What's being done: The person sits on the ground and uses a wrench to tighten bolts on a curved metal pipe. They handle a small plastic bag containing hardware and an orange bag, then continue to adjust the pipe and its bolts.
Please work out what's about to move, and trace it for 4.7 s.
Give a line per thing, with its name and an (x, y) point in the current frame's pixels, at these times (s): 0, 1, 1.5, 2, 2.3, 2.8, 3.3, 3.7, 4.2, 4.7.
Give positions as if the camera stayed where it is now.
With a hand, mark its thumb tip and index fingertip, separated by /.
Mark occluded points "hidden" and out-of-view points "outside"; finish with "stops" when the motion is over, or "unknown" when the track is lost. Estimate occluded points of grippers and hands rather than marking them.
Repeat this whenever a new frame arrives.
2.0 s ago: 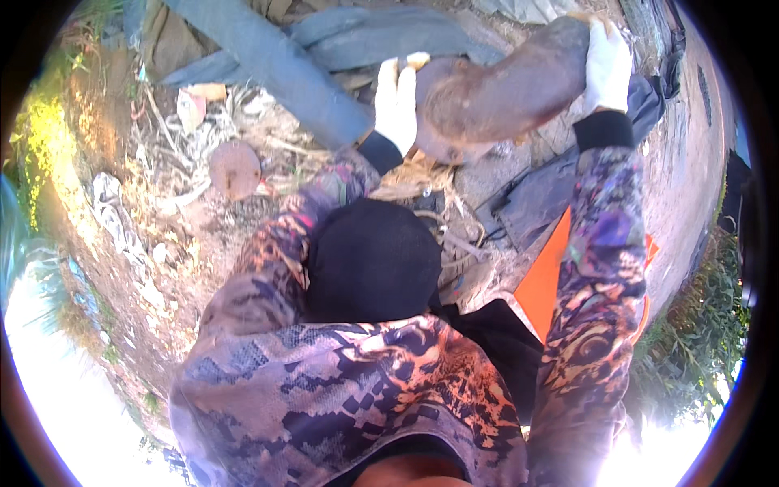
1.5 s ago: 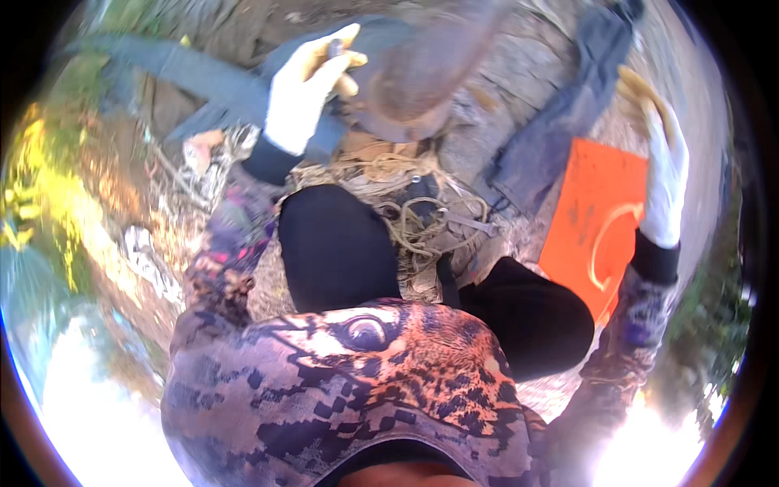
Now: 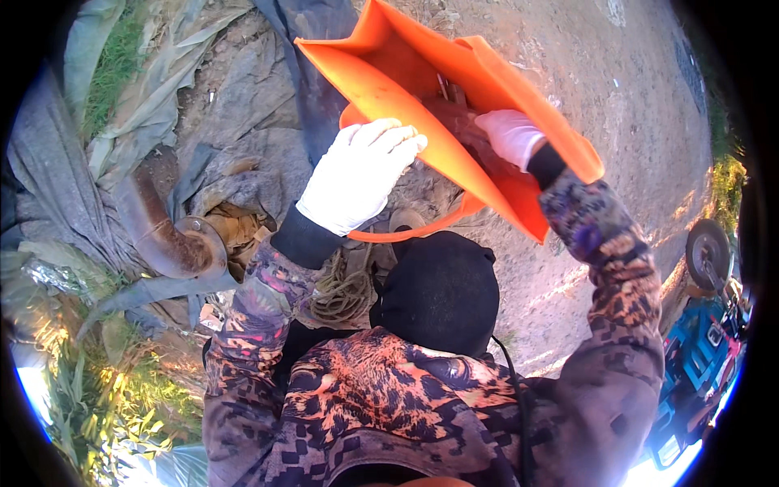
orange tote bag: (444, 116) (435, 80) stops
small clear plastic bag: hidden (302, 150) (251, 167) (293, 150) (309, 140) (308, 138) (299, 189) (300, 156) (291, 155) (298, 140)
left hand: (393, 165)/(421, 140) (185, 156)/(218, 96) (189, 177)/(195, 171) (234, 166)/(248, 151) (228, 188)/(224, 151) (222, 189)/(218, 164) (278, 173)/(262, 168) (280, 166)/(283, 166) (255, 182)/(263, 183) (274, 174)/(279, 178)
right hand: (485, 127)/(477, 112) (259, 40)/(266, 36) (213, 176)/(234, 134) (313, 102)/(320, 97) (322, 101)/(327, 90) (320, 102)/(324, 88) (288, 198)/(292, 192) (306, 158)/(311, 156) (282, 157)/(281, 148) (289, 149)/(288, 133)

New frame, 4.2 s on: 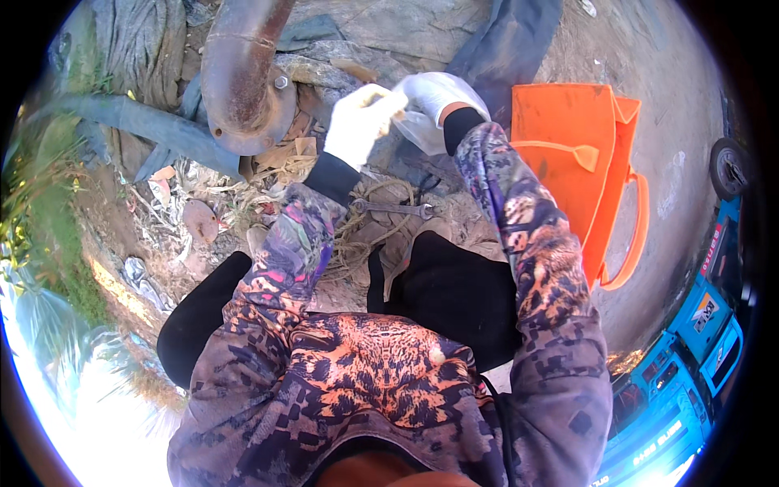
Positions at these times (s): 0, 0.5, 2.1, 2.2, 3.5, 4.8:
small clear plastic bag: (432, 107) (443, 100) (450, 112) (449, 112) (452, 117) (427, 134)
left hand: (401, 99)/(401, 106) (422, 109)/(419, 116) (416, 90)/(413, 95) (412, 88)/(410, 93) (388, 49)/(392, 65) (443, 88)/(442, 79)
right hand: (408, 98)/(407, 90) (410, 97)/(416, 84) (414, 93)/(415, 87) (414, 91)/(414, 86) (553, 127)/(535, 111) (590, 124)/(550, 94)

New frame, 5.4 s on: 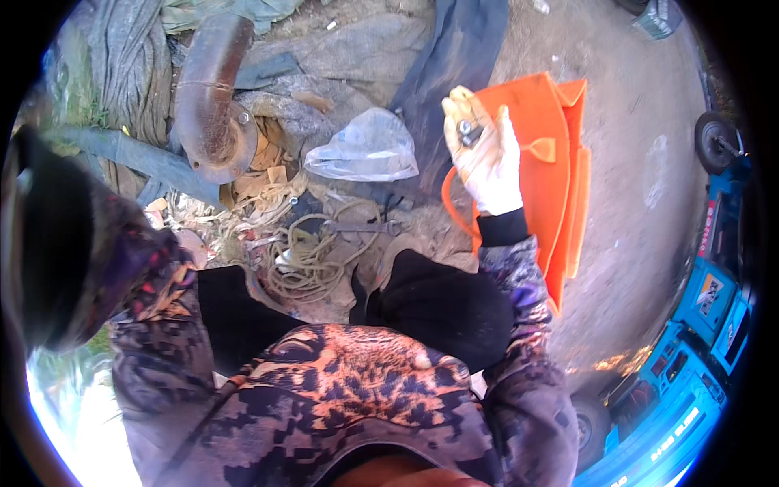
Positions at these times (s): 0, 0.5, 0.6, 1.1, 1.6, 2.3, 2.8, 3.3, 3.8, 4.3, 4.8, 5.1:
dark metal bolt: (473, 135) (383, 121) (349, 110) (198, 185) (232, 213) (224, 210) (234, 151) (238, 147) (234, 149) (251, 152) (226, 158) (217, 159)
silver hex nut: (465, 128) (376, 111) (343, 103) hidden hidden (236, 200) hidden hidden hidden hidden hidden hidden
left hand: (210, 58)/(231, 9) (46, 227)/(39, 206) (39, 249)/(30, 230) (183, 211)/(180, 186) (231, 222)/(234, 202) (221, 215)/(223, 207) (234, 158)/(240, 144) (229, 153)/(234, 139) (212, 140)/(230, 133) (244, 140)/(252, 144) (200, 133)/(210, 119) (177, 140)/(205, 105)
right hand: (510, 109)/(466, 93) (408, 56)/(356, 75) (366, 36)/(319, 62) (216, 139)/(196, 141) (233, 192)/(216, 190) (239, 191)/(235, 176) (254, 201)/(256, 184) (256, 214)/(257, 201) (296, 190)/(287, 187) (310, 115)/(307, 112) (305, 121)/(303, 115) (314, 120)/(311, 114)

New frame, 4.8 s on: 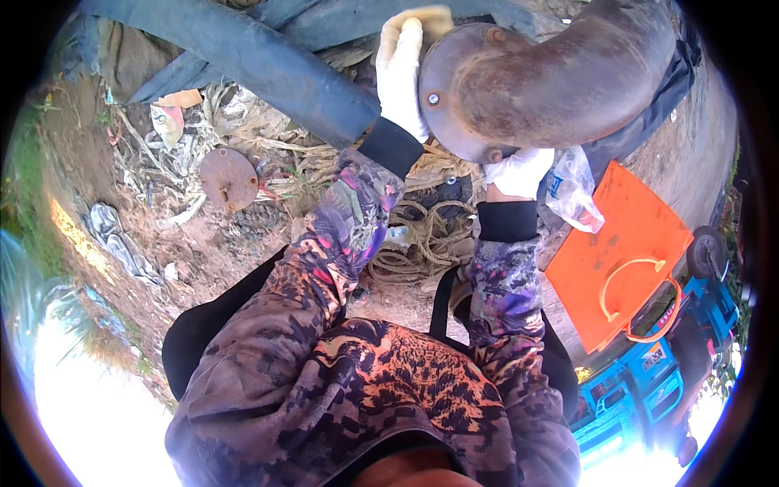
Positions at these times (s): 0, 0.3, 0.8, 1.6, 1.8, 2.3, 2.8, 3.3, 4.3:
left hand: (404, 25)/(423, 15) (365, 10)/outside outside (377, 50)/(394, 31) (425, 68)/(408, 41) (358, 57)/(387, 48) (402, 49)/(417, 64) (410, 52)/(427, 69) (363, 9)/outside
right hand: (546, 123)/(529, 102) (555, 130)/(536, 107) (544, 146)/(524, 124) (554, 133)/(530, 107) (553, 117)/(530, 96) (536, 101)/(524, 89) (542, 105)/(528, 96) (540, 104)/(528, 95) (547, 115)/(530, 99)

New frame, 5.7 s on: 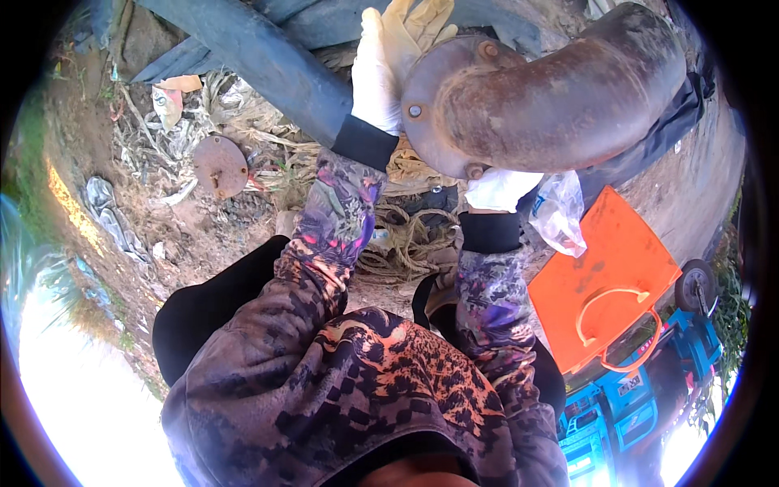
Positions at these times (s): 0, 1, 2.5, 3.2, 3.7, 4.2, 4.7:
dark metal bolt: (414, 111) (395, 84) (533, 240) (538, 252) (544, 262) (556, 274) (550, 272)
silver hex nut: hidden hidden (553, 260) (553, 273) (558, 287) (570, 297) (557, 285)
left hand: (367, 3)/outside (402, 93)/(399, 64) (525, 253)/(538, 239) (531, 259)/(539, 242) (537, 268)/(547, 254) (550, 273)/(553, 265) (547, 269)/(548, 264)
right hand: (549, 153)/(519, 122) (535, 126)/(527, 110) (553, 270)/(550, 242) (546, 284)/(559, 259) (550, 293)/(569, 278) (562, 307)/(578, 287) (547, 298)/(557, 272)

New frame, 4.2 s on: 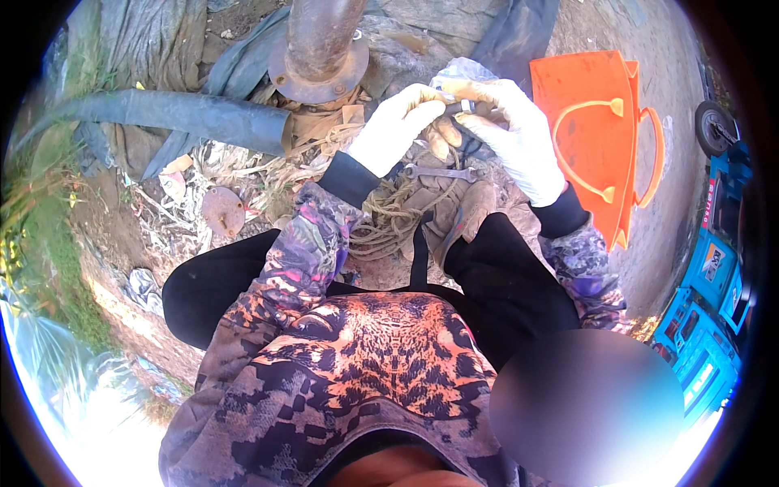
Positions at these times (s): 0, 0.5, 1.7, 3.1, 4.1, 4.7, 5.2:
dark metal bolt: (453, 108) (450, 112) hidden (467, 90) (471, 98) (475, 100) (478, 102)
silver hex nut: (466, 106) (461, 115) hidden (485, 92) hidden hidden hidden
left hand: (438, 107)/(449, 106) (437, 107)/(446, 110) (445, 129)/(426, 105) (451, 78)/(455, 81) (458, 86)/(454, 55) (467, 89)/(464, 72) (458, 93)/(463, 78)
right hand: (470, 122)/(461, 91) (455, 127)/(456, 108) (445, 132)/(441, 120) (487, 102)/(478, 77) (491, 81)/(476, 97) (490, 88)/(479, 92) (489, 98)/(489, 108)

